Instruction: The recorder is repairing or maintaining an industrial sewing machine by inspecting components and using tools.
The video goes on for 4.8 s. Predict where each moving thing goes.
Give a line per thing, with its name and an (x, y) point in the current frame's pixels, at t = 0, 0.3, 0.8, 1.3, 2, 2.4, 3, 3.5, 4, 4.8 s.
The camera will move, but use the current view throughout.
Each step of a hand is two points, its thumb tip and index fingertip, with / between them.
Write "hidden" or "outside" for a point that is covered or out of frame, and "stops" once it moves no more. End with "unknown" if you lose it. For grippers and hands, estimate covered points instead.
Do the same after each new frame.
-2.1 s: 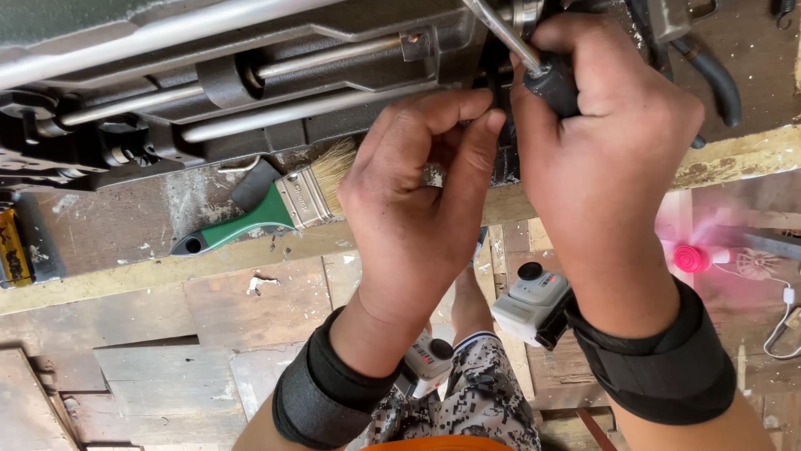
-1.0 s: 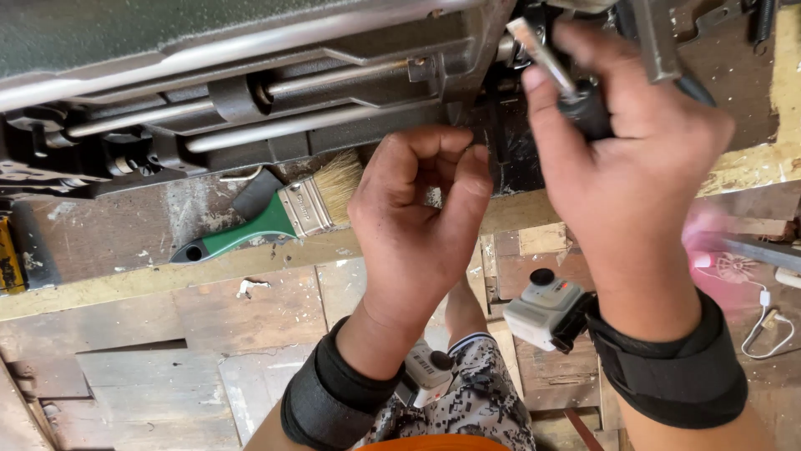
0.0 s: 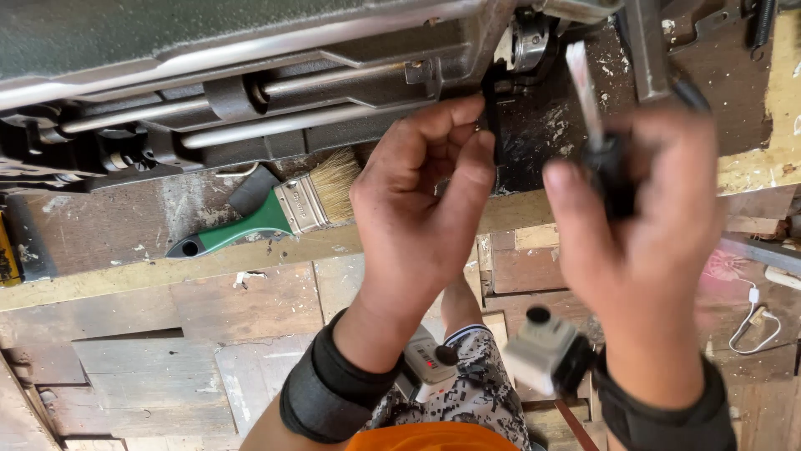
black-handled flathead screwdriver: (601, 148) (545, 232) (539, 217) (535, 209) (516, 193) (505, 175) (542, 178) (494, 219) (430, 202) (435, 217)
dark-handled long-nose pliers: (682, 83) (682, 83) (682, 83) (682, 83) (682, 83) (682, 83) (682, 83) (682, 83) (682, 83) (773, 172)
left hand: (483, 146)/(476, 125) (486, 166)/(488, 145) (481, 159)/(492, 137) (478, 145)/(487, 132) (484, 121)/(489, 117) (476, 98)/(487, 106) (414, 175)/(418, 163) (459, 192)/(440, 146) (383, 146)/(384, 125) (394, 158)/(393, 137)
right hand: (559, 161)/(609, 145) (527, 239)/(553, 219) (518, 227)/(558, 203) (510, 220)/(549, 194) (496, 205)/(517, 183) (490, 186)/(512, 164) (532, 189)/(544, 171) (495, 229)/(519, 212) (661, 167)/(699, 140) (698, 205)/(671, 228)

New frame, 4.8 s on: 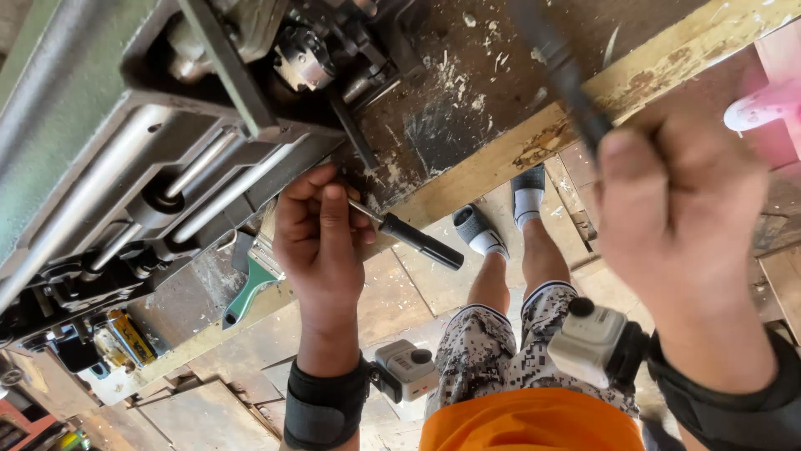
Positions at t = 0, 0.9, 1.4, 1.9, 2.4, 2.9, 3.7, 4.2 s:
black-handled flathead screwdriver: (394, 227) (382, 240) (385, 241) (378, 241) (378, 246) (392, 244) (401, 238) (402, 238)
dark-handled long-nose pliers: (578, 100) (422, 157) (432, 158) (430, 157) (411, 143) (408, 171) (396, 203) (411, 193)
left hand: (329, 193)/(327, 173) (334, 209)/(335, 186) (342, 208)/(342, 182) (339, 207)/(339, 184) (336, 209)/(336, 185) (342, 207)/(344, 183) (351, 199)/(354, 178) (351, 199)/(355, 177)
right hand: (634, 124)/(625, 157) (425, 212)/(450, 215) (433, 213)/(452, 226) (439, 215)/(456, 227) (416, 205)/(439, 213) (421, 238)/(431, 240) (410, 274)/(426, 270) (431, 268)/(440, 264)

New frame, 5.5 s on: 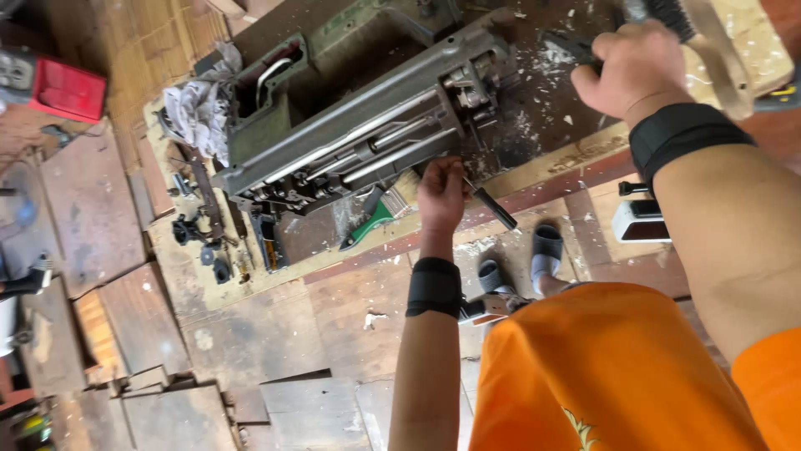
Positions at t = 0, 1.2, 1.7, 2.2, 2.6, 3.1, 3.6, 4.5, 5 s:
black-handled flathead screwdriver: (482, 194) (497, 181) (530, 175) (522, 181) (510, 182) (504, 183) (497, 198) (461, 148) (459, 134)
dark-handled long-nose pliers: (578, 50) (559, 83) stops
left hand: (459, 162)/(462, 160) (466, 168)/(470, 162) (462, 166)/(464, 160) (458, 173)/(451, 160) (460, 165)/(455, 157) (465, 167)/(456, 165) (467, 171)/(455, 170) (429, 199)/(424, 195) (412, 204)/(413, 200)
right hand: (584, 68)/(605, 62) (507, 199)/(512, 181) (534, 188)/(541, 174) (520, 191)/(531, 179) (509, 192)/(522, 182) (504, 195)/(515, 185) (495, 212)/(506, 203) (451, 144)/(455, 122) (451, 135)/(456, 125)

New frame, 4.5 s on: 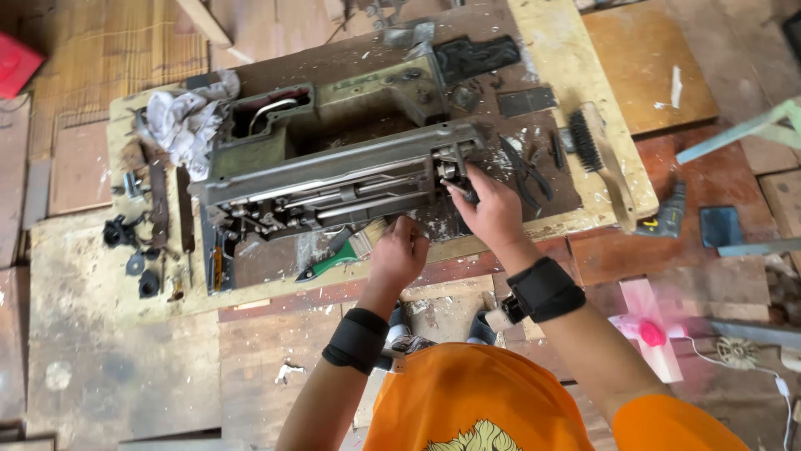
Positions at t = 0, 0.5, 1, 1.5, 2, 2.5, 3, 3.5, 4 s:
black-handled flathead screwdriver: (461, 192) (456, 182) (461, 177) (460, 173) (478, 194) (486, 215) (482, 212) stops
left hand: (418, 233)/(413, 229) (402, 236)/(403, 232) (420, 217)/(421, 212) (432, 206)/(433, 200) (435, 197)/(440, 193) (457, 191)/(464, 189) (450, 188)/(457, 186) stops
right hand: (453, 187)/(459, 170) (449, 182)/(455, 174) (454, 173)/(460, 168) (454, 173)/(461, 166) (465, 196)/(481, 188) (482, 221)/(490, 211) (475, 220)/(487, 208) (475, 217)/(484, 205) (475, 214)/(481, 207)

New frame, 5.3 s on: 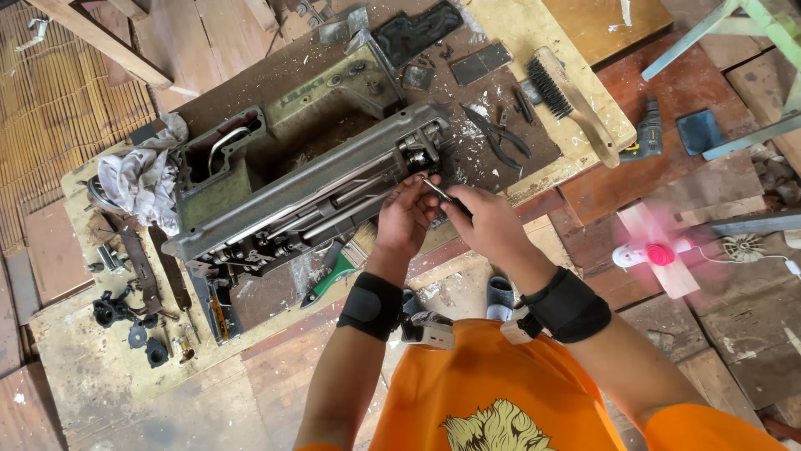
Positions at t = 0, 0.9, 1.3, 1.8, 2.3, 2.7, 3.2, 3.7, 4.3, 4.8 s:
black-handled flathead screwdriver: (451, 199) (439, 200) (435, 193) (434, 193) (426, 188) (413, 182) (400, 177) stops
left hand: (415, 179)/(422, 177) (412, 178)/(419, 175) (413, 181)/(418, 179) (413, 180)/(420, 179) (411, 190)/(415, 184) (378, 190)/(375, 180) (318, 160)/(312, 144) (323, 159)/(316, 143) (327, 163)/(322, 148) (331, 168)/(324, 152)
right hand: (444, 206)/(449, 193) (436, 208)/(439, 193) (433, 202)/(427, 171) (430, 198)/(419, 174) (425, 193)/(416, 169) (414, 187)/(405, 165) (405, 184)/(395, 158) stops

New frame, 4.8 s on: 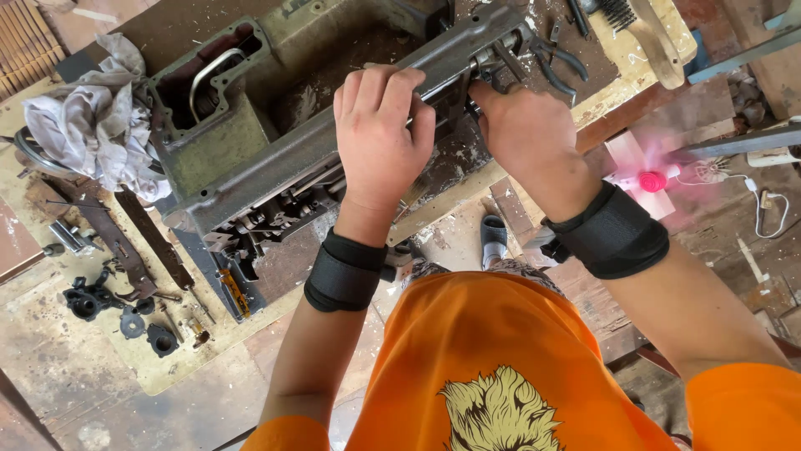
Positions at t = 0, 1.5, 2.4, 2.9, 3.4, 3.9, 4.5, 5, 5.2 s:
black-handled flathead screwdriver: (474, 108) (496, 100) (493, 136) hidden hidden hidden hidden hidden hidden
left hand: (416, 100)/(417, 75) (424, 104)/(425, 83) (457, 136)/(460, 121) (523, 180)/(502, 162) (556, 243)/(550, 198) (561, 241)/(544, 193) (567, 213)/(562, 197) (569, 235)/(560, 203) (577, 219)/(572, 206)
right hand: (484, 116)/(474, 93) (492, 105)/(501, 95) (490, 139)/(500, 131) (440, 248)/(441, 244) (422, 250)/(415, 244) (450, 254)/(443, 249) (463, 263)/(457, 259) (457, 259)/(452, 255) (435, 262)/(431, 257)

